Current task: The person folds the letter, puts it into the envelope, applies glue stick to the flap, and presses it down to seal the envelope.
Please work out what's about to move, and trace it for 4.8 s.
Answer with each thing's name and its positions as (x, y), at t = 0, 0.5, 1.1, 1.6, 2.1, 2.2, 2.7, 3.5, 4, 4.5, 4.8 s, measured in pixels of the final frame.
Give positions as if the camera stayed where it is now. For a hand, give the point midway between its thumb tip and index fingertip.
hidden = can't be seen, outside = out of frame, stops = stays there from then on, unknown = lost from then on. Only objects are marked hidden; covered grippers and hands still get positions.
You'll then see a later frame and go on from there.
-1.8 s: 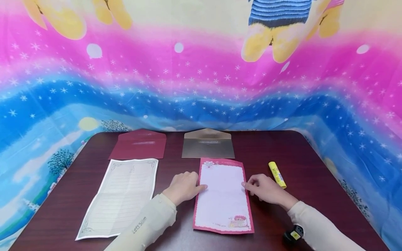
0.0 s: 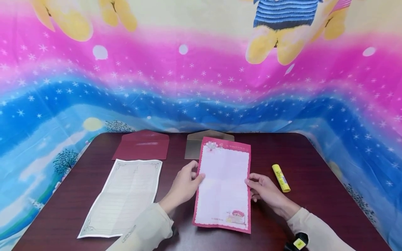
pink-bordered letter paper: (224, 183) (225, 180) (223, 179) (223, 202) (224, 205) (225, 206) (225, 212) (213, 183) (214, 183) (221, 193) (222, 196)
left hand: (207, 174) (205, 175) (199, 174) (197, 183) (202, 184) (205, 185) (214, 202) (201, 183) (202, 182) (204, 186) (205, 187)
right hand: (245, 181) (243, 177) (242, 177) (237, 177) (235, 180) (234, 180) (225, 184) (235, 175) (230, 182) (232, 180) (233, 177)

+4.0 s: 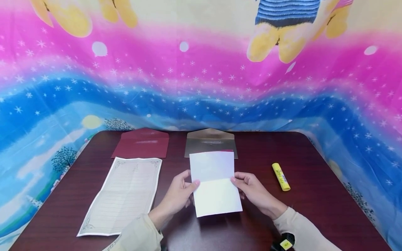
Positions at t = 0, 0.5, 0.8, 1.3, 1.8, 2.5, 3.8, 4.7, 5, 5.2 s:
pink-bordered letter paper: (215, 181) (222, 191) (222, 195) (222, 210) (224, 216) (216, 184) (231, 177) stops
left hand: (203, 180) (204, 185) (205, 186) (214, 195) (220, 206) (207, 181) (197, 147) (194, 153) (193, 153) (189, 148)
right hand: (231, 181) (232, 178) (233, 176) (226, 188) (226, 188) (230, 181) (240, 177) stops

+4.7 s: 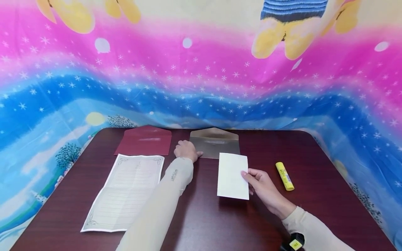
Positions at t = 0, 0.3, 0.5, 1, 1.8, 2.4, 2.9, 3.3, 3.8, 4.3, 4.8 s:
gold envelope: (215, 144) (215, 146) (211, 146) (213, 145) (206, 157) (206, 160) (209, 167) (209, 175) stops
left hand: (196, 151) (195, 151) (192, 147) (198, 142) (196, 146) (194, 142) (207, 161) (202, 158) (199, 160) stops

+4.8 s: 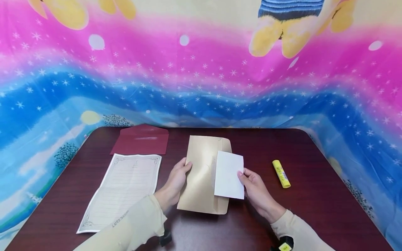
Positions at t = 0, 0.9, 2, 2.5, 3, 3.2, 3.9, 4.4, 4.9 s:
gold envelope: (206, 175) (207, 175) (218, 180) (219, 178) (220, 181) (220, 181) (215, 179) (202, 165) (206, 167)
left hand: (194, 160) (194, 160) (205, 166) (206, 166) (211, 175) (213, 178) (209, 181) (198, 173) (200, 172)
right hand: (237, 172) (238, 172) (228, 172) (226, 175) (226, 172) (224, 172) (223, 168) (242, 165) (229, 175)

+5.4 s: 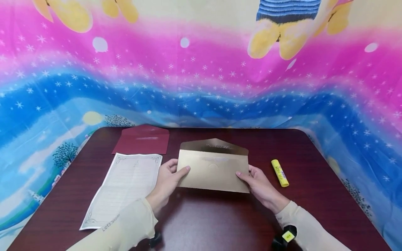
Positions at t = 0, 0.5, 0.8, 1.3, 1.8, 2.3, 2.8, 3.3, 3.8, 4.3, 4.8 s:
gold envelope: (213, 167) (213, 171) (214, 175) stops
yellow glue stick: (280, 173) (280, 173) (280, 173) (280, 173) (280, 173) (280, 173) (280, 173) (280, 172) (276, 171) (264, 170) (242, 181)
yellow glue stick cap: (275, 162) (275, 162) (275, 162) (275, 162) (275, 162) (275, 162) (275, 163) (276, 163) (269, 164) (254, 162) (229, 175)
left hand: (190, 165) (187, 175) (187, 180) (185, 183) (186, 183) (185, 182) (189, 183) (203, 190) (211, 197) (215, 195) (219, 186)
right hand: (237, 171) (241, 175) (243, 179) (241, 181) (242, 183) (243, 182) (266, 169) (281, 174) (280, 177) (267, 173) (245, 184)

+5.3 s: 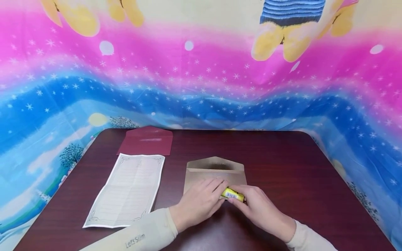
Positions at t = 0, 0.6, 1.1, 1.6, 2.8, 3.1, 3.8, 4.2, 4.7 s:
yellow glue stick: (231, 195) (224, 198) (225, 193) (229, 190) (231, 189) (232, 188) (233, 187) stops
yellow glue stick cap: hidden hidden hidden (195, 181) (192, 170) (186, 165) (178, 166) stops
left hand: (228, 192) (220, 200) (212, 190) (202, 179) (197, 169) (192, 167) (181, 167) (183, 166) (214, 178)
right hand: (228, 197) (221, 201) (226, 195) (230, 192) (231, 191) (233, 190) stops

